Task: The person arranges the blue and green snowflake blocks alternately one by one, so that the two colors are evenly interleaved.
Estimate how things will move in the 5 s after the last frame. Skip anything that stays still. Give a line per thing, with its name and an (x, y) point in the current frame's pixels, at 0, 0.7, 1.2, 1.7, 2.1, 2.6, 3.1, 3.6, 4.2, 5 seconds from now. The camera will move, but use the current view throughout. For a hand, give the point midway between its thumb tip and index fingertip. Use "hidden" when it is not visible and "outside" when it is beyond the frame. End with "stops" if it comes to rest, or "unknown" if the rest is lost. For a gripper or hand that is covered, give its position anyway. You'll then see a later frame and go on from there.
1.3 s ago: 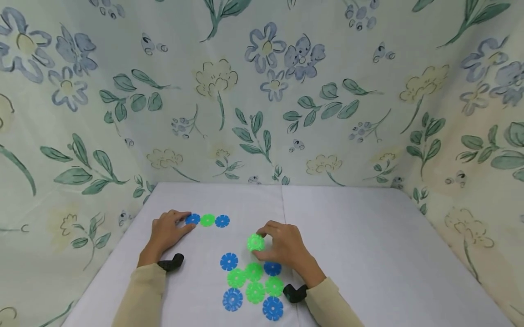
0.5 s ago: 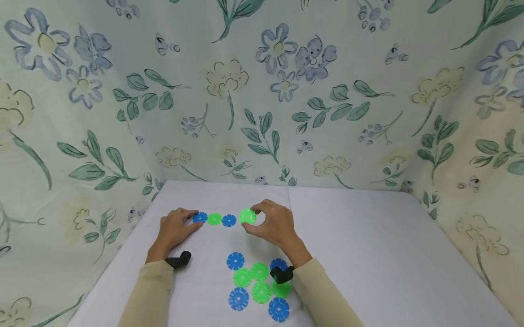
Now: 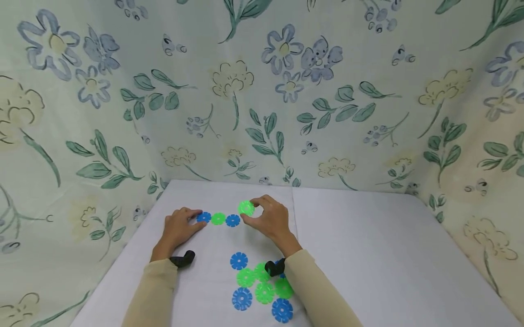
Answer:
green snowflake block: (246, 209) (249, 218) (248, 220) stops
right hand: (250, 210) (253, 220) (251, 222) (251, 222) (251, 223) (252, 224) (257, 214) (266, 212) (282, 218) (290, 240)

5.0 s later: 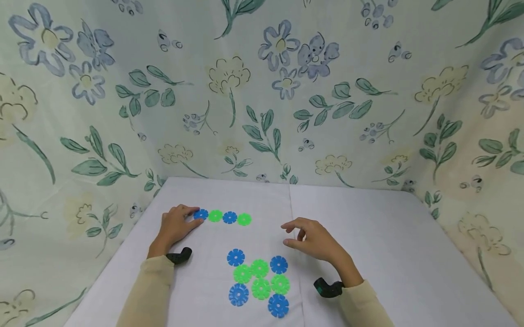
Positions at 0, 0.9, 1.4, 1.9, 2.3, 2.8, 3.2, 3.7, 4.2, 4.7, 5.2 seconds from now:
right hand: (287, 237) (284, 256) (283, 260) (283, 262) (283, 265) (283, 266) stops

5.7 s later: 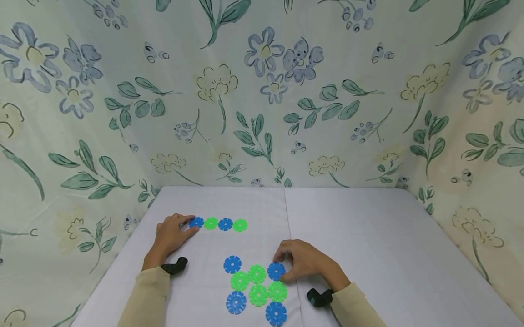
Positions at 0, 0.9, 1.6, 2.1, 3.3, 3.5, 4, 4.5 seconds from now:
blue snowflake block: (277, 272) (276, 263) (274, 246) (269, 231) (257, 217) (257, 218) (255, 222) (254, 224)
right hand: (281, 273) (282, 265) (280, 248) (274, 233) (261, 219) (262, 220) (260, 223) (260, 225)

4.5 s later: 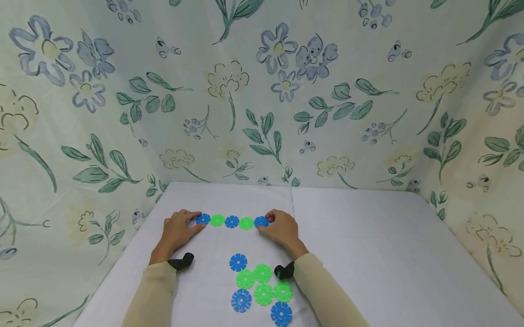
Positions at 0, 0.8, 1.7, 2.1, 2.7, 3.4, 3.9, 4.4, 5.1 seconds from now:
right hand: (267, 224) (266, 225) (267, 222) (267, 223) (267, 227) (272, 241) (273, 252) (268, 262) (267, 269)

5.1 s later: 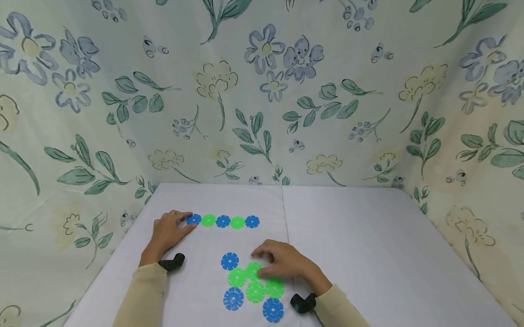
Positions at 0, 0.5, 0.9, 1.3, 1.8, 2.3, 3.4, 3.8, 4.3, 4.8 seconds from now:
green snowflake block: (254, 272) (254, 272) (254, 272) (254, 272) (255, 271) (254, 270) (256, 271) (256, 271) (256, 268) (258, 261)

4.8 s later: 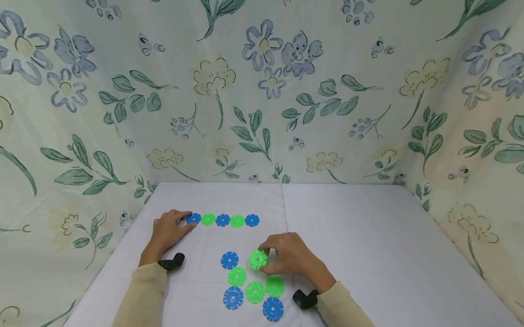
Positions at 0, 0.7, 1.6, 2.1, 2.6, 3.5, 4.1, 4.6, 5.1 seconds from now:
green snowflake block: (258, 260) (260, 239) (260, 213) (265, 209) (268, 208) (267, 211) (266, 216) stops
right hand: (262, 263) (266, 241) (265, 218) (270, 212) (273, 211) (272, 213) (271, 218) (272, 220) (273, 222)

